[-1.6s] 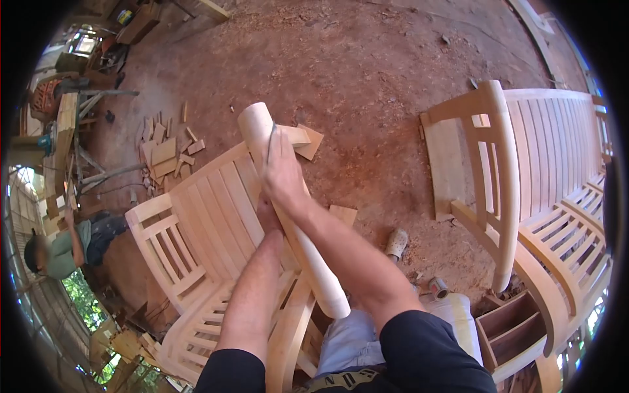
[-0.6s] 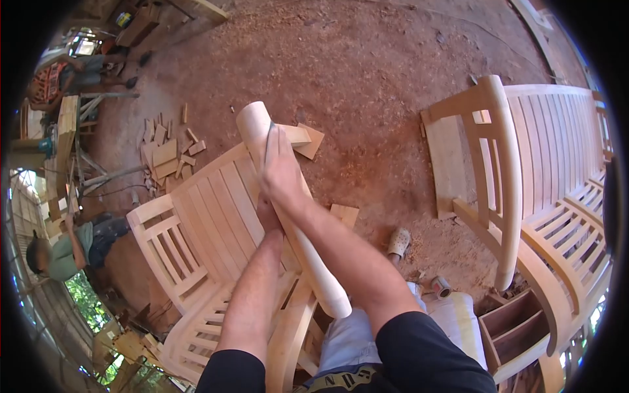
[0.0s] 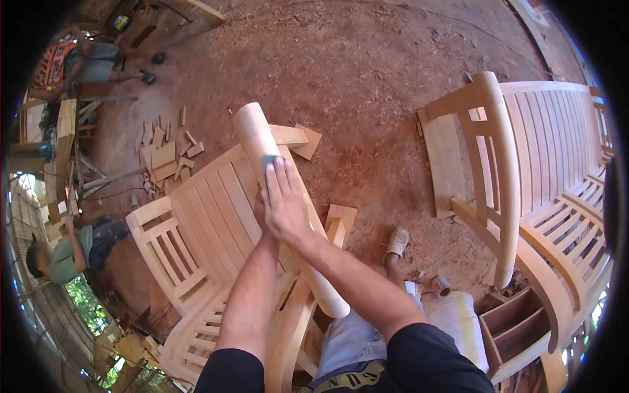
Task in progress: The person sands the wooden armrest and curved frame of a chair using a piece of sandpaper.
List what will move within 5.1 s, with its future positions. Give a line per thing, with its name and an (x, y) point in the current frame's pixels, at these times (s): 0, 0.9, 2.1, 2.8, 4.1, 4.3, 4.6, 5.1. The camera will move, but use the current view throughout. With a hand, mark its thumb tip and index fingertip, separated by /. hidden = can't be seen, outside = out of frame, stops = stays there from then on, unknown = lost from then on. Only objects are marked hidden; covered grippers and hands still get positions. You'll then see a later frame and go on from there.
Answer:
dark gray sandpaper piece: (270, 167) (267, 149) (292, 204) (279, 185) (324, 263) (280, 168) (301, 220) (282, 173)
right hand: (264, 185)/(273, 160) (267, 174)/(271, 143) (290, 210)/(295, 185) (276, 196)/(281, 168) (322, 279)/(326, 256) (276, 172)/(283, 151) (296, 235)/(302, 209) (276, 183)/(285, 159)

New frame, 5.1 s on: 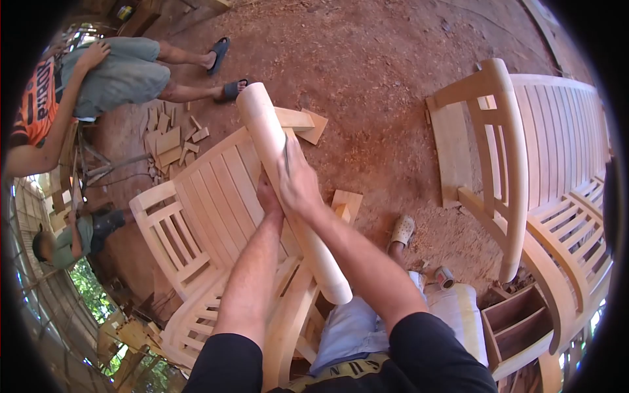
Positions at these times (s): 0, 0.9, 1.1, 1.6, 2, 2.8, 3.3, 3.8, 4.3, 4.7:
dark gray sandpaper piece: (286, 152) (284, 156) (290, 168) (288, 162) (291, 168) (297, 181) (314, 221) (303, 202) (267, 126) (259, 114)
right hand: (279, 163)/(289, 139) (282, 177)/(290, 148) (286, 183)/(292, 155) (285, 170)/(293, 146) (289, 183)/(297, 157) (296, 196)/(304, 170) (310, 234)/(317, 207) (300, 220)/(305, 192) (262, 147)/(270, 120) (254, 128)/(261, 100)

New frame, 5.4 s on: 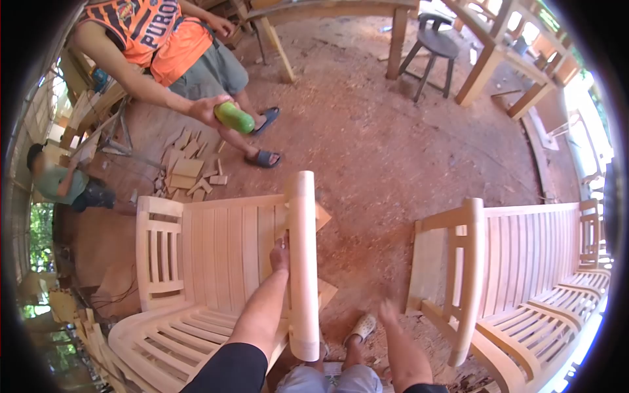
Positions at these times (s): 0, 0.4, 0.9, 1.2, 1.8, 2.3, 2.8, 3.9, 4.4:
dark gray sandpaper piece: hidden hidden hidden hidden (450, 362) (459, 359) (458, 359) (386, 325) (286, 251)
left hand: (287, 234)/(285, 239) (273, 265)/(262, 262) (266, 309)/(261, 302) (269, 341)/(267, 332) (337, 366)/(326, 350) (352, 370)/(348, 377) (337, 373)/(332, 383) (327, 360)/(328, 353) (315, 359)/(317, 356)
right hand: (380, 301)/(383, 297) (393, 390)/(392, 389) (410, 378)/(412, 368) outside/(416, 386) (450, 370)/(448, 357) (462, 365)/(460, 353) (462, 361)/(460, 350) (407, 314)/(402, 315) (289, 238)/(293, 237)

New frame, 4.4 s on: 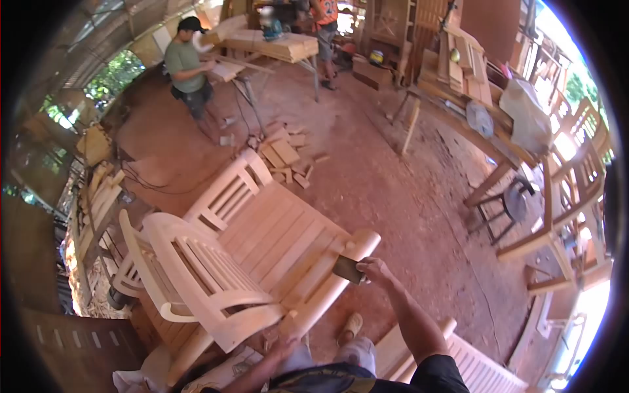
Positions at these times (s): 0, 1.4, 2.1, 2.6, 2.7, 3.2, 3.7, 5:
dark gray sandpaper piece: (349, 269) (358, 298) (384, 288) (370, 257) (368, 253) (375, 245) (379, 239) (372, 240)
left hand: (298, 340)/(297, 340) (350, 296)/(350, 298) (315, 264)/(311, 269) (320, 257)/(323, 264) (327, 256)/(333, 261) (336, 256)/(339, 260) (324, 261)/(324, 267) (325, 260)/(322, 268)
right hand: (357, 265)/(357, 265) (354, 317)/(364, 290) (386, 295)/(385, 279) (366, 262)/(376, 254) (363, 256)/(375, 251) (366, 241)/(379, 243) (374, 233)/(387, 236) (366, 239)/(381, 237)

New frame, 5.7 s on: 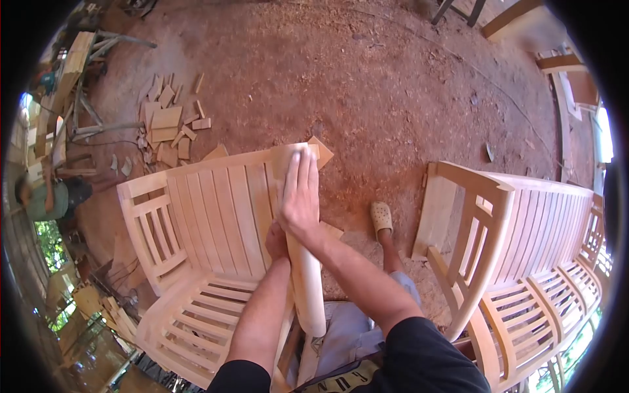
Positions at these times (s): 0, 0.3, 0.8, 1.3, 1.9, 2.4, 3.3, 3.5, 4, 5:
dark gray sandpaper piece: (294, 172) (294, 173) (300, 156) (301, 174) (303, 160) (305, 181) (311, 162) (314, 174) stops
right hand: (281, 179)/(300, 152) (283, 188)/(299, 160) (286, 159)/(311, 137) (288, 184)/(309, 157) (294, 161)/(314, 142) (298, 190)/(314, 166) (309, 158)/(310, 149) (319, 168)/(311, 162) (316, 159)/(309, 152) (314, 178)/(314, 164)

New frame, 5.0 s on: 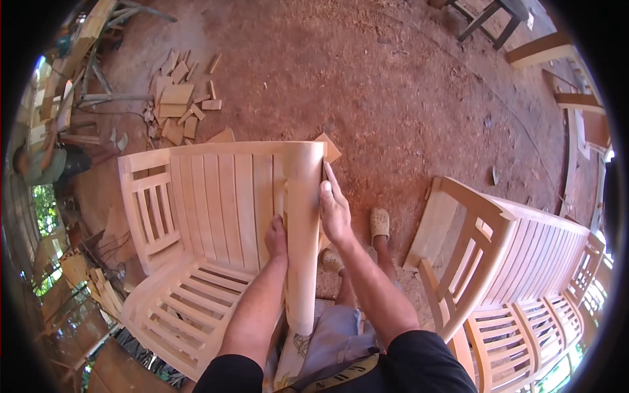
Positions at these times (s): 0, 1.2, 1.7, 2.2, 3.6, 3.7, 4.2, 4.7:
dark gray sandpaper piece: (324, 177) (323, 171) (323, 175) (313, 197) (329, 167) (326, 152) (321, 151) (290, 143)
right hand: (326, 180)/(327, 165) (327, 161)/(319, 154) (321, 181)/(324, 166) (305, 204)/(322, 181) (331, 155)/(325, 144) (329, 141)/(322, 134) (314, 146)/(319, 129) (294, 149)/(286, 128)

